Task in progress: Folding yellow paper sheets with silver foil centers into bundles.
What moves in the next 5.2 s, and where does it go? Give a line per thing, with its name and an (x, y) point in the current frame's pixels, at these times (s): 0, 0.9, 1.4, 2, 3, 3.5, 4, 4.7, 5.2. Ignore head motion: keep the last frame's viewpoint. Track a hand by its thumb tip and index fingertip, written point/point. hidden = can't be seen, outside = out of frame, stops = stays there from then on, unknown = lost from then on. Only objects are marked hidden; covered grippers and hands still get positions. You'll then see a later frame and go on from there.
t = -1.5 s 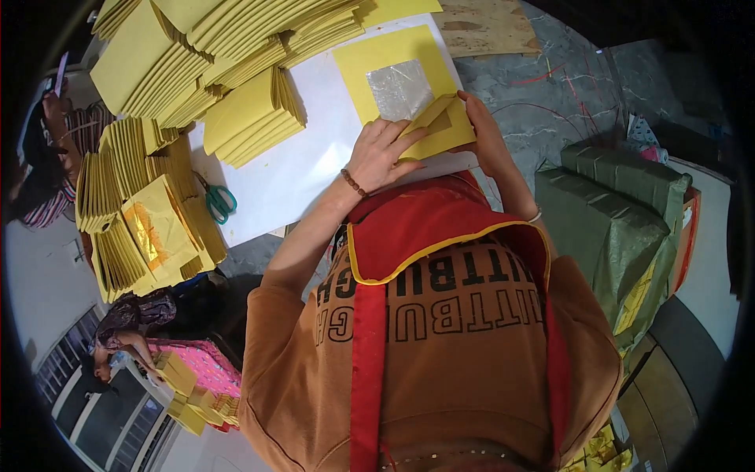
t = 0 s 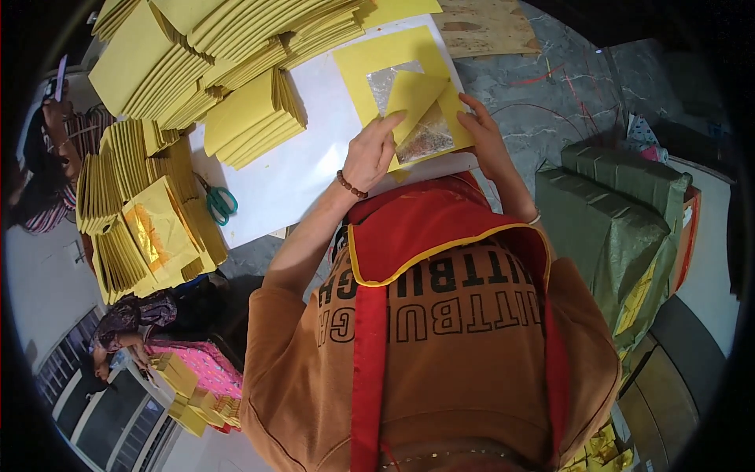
left hand: (389, 138)/(393, 119) (398, 141)/(403, 128) (417, 160)/(424, 132) (398, 143)/(400, 134) (418, 165)/(426, 134) (416, 162)/(423, 133) (394, 145)/(392, 139) (401, 145)/(410, 131) (383, 135)/(389, 125)
right hand: (459, 113)/(458, 97) (470, 105)/(461, 95) (459, 118)/(458, 95) (475, 99)/(459, 97) (486, 100)/(469, 95) (489, 97)/(470, 91) (470, 109)/(463, 97) (449, 100)/(440, 80) (473, 105)/(468, 92)

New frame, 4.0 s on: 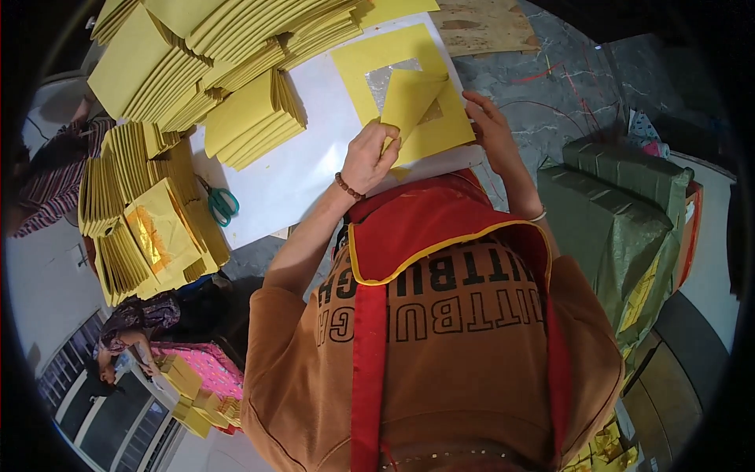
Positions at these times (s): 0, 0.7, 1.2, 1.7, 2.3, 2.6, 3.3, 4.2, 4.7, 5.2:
left hand: (394, 143)/(392, 137) (401, 143)/(410, 129) (383, 133)/(389, 124) (396, 145)/(405, 122) (400, 101)/(399, 85) (396, 91)/(402, 85) (407, 95)/(406, 83) (421, 100)/(400, 68) (410, 98)/(397, 72) (418, 102)/(404, 74)
right hand: (469, 106)/(462, 94) (448, 97)/(439, 77) (473, 102)/(468, 90) (468, 88)/(447, 88) (411, 117)/(415, 77) (398, 125)/(412, 85) (410, 105)/(413, 84) (392, 137)/(420, 84) (394, 134)/(422, 83) (391, 141)/(422, 85)

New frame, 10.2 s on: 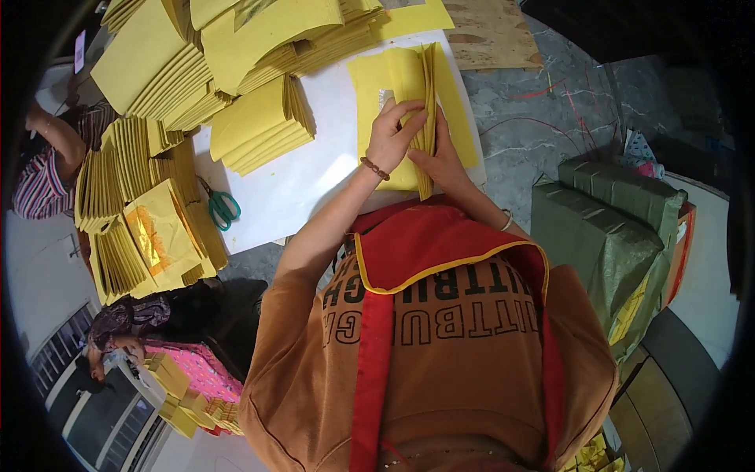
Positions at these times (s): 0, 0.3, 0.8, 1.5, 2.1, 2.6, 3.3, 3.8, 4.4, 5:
left hand: (422, 117)/(421, 104) (422, 116)/(423, 105) (423, 117)/(423, 104) (424, 122)/(422, 109) (428, 117)/(420, 91) (415, 107)/(406, 84) (426, 116)/(419, 98) (426, 118)/(420, 101) (397, 111)/(399, 112) (396, 106)/(396, 105)
right hand: (404, 152)/(434, 104) (405, 151)/(434, 103) (414, 139)/(434, 102) (412, 141)/(433, 102) (417, 135)/(432, 105) (437, 125)/(432, 102) unknown

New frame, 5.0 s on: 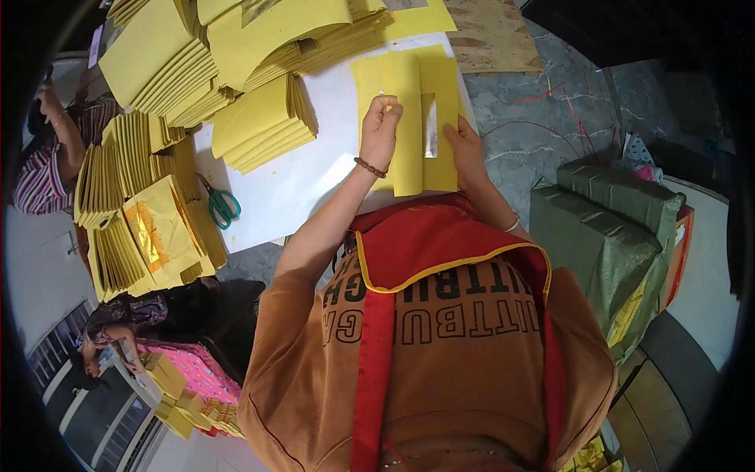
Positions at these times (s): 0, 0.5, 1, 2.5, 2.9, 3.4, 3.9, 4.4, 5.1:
bundle of yellow foil-centered sheets: (407, 120) (408, 120) (408, 121) (420, 135) (421, 146) (421, 128) stops
left hand: (398, 107)/(399, 106) (401, 109)/(398, 101) (404, 105)/(394, 85) (398, 161)/(405, 144) (392, 167)/(394, 152) (387, 148)/(381, 144) (382, 143)/(372, 135) (380, 140)/(373, 128) (424, 190)/(428, 147)
right hand: (443, 128)/(437, 111) (455, 122)/(460, 98) (440, 114)/(426, 108) (477, 134)/(483, 109) (461, 161)/(457, 156) (458, 144)/(458, 128) (455, 144)/(455, 131) (454, 140)/(456, 127) (452, 146)/(462, 124)

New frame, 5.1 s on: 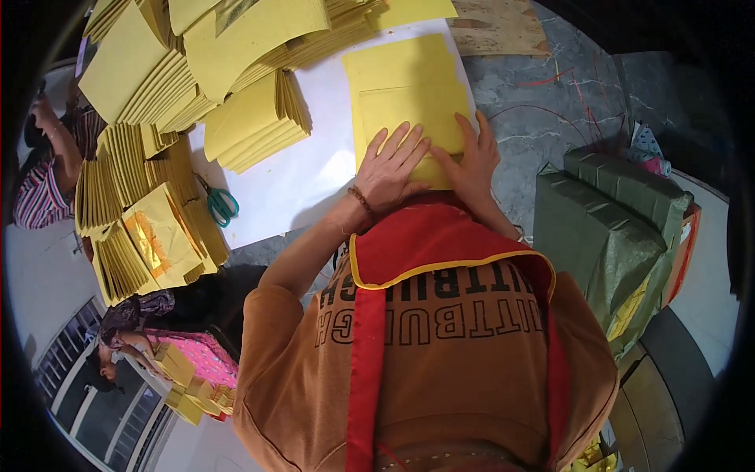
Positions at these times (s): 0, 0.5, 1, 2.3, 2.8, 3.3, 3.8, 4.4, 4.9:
bundle of yellow foil-centered sheets: (413, 123) (412, 125) (421, 121) (340, 183) (373, 174) (234, 116) (248, 118) (251, 121) (260, 112)
folded yellow paper bundle: (254, 29) (254, 29) (254, 29) outside outside outside outside outside outside
left hand: (422, 185)/(426, 141) (413, 163)/(425, 135) (429, 154)/(433, 133) (290, 195)/(306, 168) (317, 176)/(333, 146) (228, 148)/(228, 121) (242, 144)/(243, 118) (243, 146)/(247, 118) (252, 137)/(238, 117)
right hand: (452, 140)/(462, 117) (468, 141)/(471, 124) (474, 136)/(475, 120) (252, 2)/outside (263, 10)/outside (263, 10)/outside (245, 13)/outside (263, 107)/(279, 88) (283, 102)/(297, 77)

